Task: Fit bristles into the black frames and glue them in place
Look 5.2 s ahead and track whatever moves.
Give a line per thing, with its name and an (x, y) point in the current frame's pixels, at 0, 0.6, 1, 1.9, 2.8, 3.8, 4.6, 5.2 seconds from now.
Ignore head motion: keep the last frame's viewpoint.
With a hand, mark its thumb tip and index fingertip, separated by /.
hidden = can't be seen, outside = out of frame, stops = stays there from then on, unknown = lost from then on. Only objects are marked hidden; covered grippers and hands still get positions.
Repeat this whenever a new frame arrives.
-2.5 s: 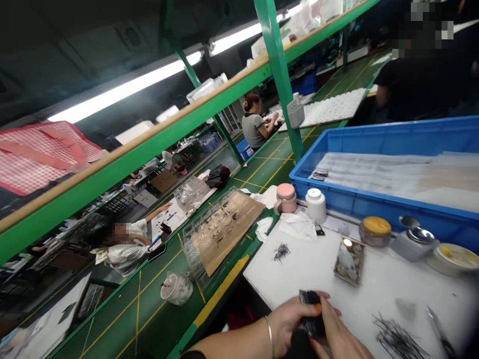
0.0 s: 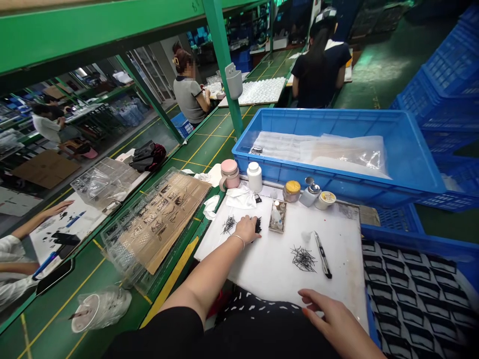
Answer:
black plastic frame: hidden hidden hidden (252, 232) (256, 248) stops
black plastic frame: hidden hidden hidden hidden hidden hidden (267, 271) (255, 277)
right hand: (307, 307)/(298, 295) (306, 307)/(298, 295) (307, 307)/(298, 294) (305, 307)/(297, 294) (306, 305)/(297, 294) (302, 309)/(294, 298) (293, 312)/(286, 301) (301, 317)/(293, 307)

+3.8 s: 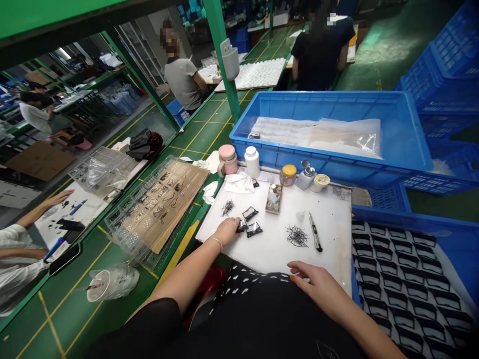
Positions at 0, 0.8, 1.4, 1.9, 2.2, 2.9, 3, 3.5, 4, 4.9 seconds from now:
black plastic frame: hidden (263, 248) (252, 253) stops
left hand: (242, 232)/(239, 225) (263, 259)/(259, 246) (240, 249)/(236, 240) (236, 248)/(233, 238) (235, 247)/(233, 238) (270, 250)/(267, 238) (273, 250)/(269, 239) (274, 240)/(270, 228) (279, 234)/(276, 224) (257, 201)/(255, 195)

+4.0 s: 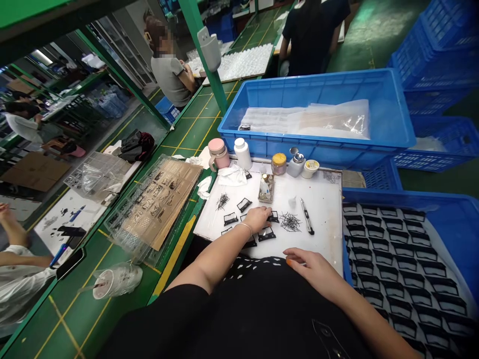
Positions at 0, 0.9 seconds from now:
left hand: (272, 222)/(270, 213) (251, 192)/(248, 186)

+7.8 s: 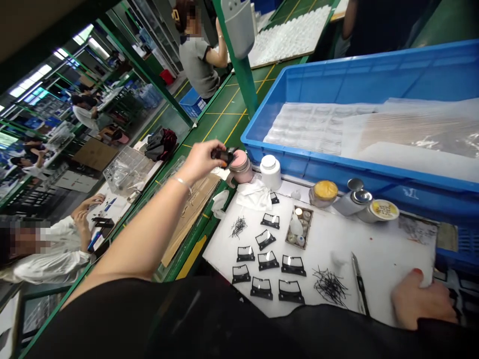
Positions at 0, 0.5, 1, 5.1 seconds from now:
black plastic frame: (222, 156) (250, 198) (250, 201) (249, 206)
left hand: (226, 165)/(226, 151) (248, 203)/(249, 199) (255, 213)/(248, 193) (251, 216)/(249, 208)

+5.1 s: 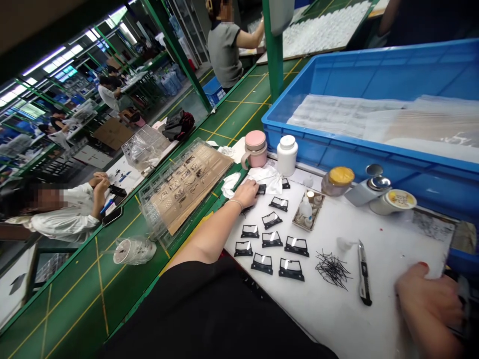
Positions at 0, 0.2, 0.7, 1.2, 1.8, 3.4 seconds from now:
black plastic frame: hidden hidden hidden (233, 231) (224, 237) (224, 237)
left hand: (260, 196)/(259, 189) (259, 194)/(258, 189) (253, 192)/(251, 191) (225, 234)/(233, 229) (218, 229)/(226, 221) (241, 194)/(240, 194)

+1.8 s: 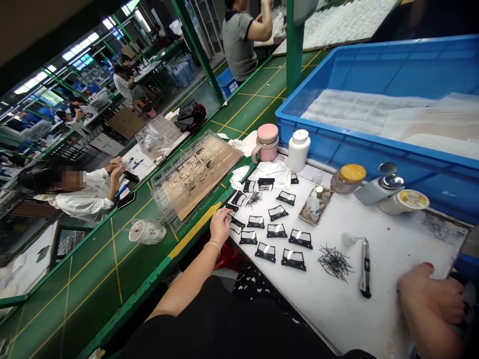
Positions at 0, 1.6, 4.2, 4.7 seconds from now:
black plastic frame: hidden (243, 194) (266, 299) (278, 307)
left hand: (225, 218)/(233, 211) (249, 185)/(248, 186) (261, 305)/(263, 288) (268, 306)/(270, 294)

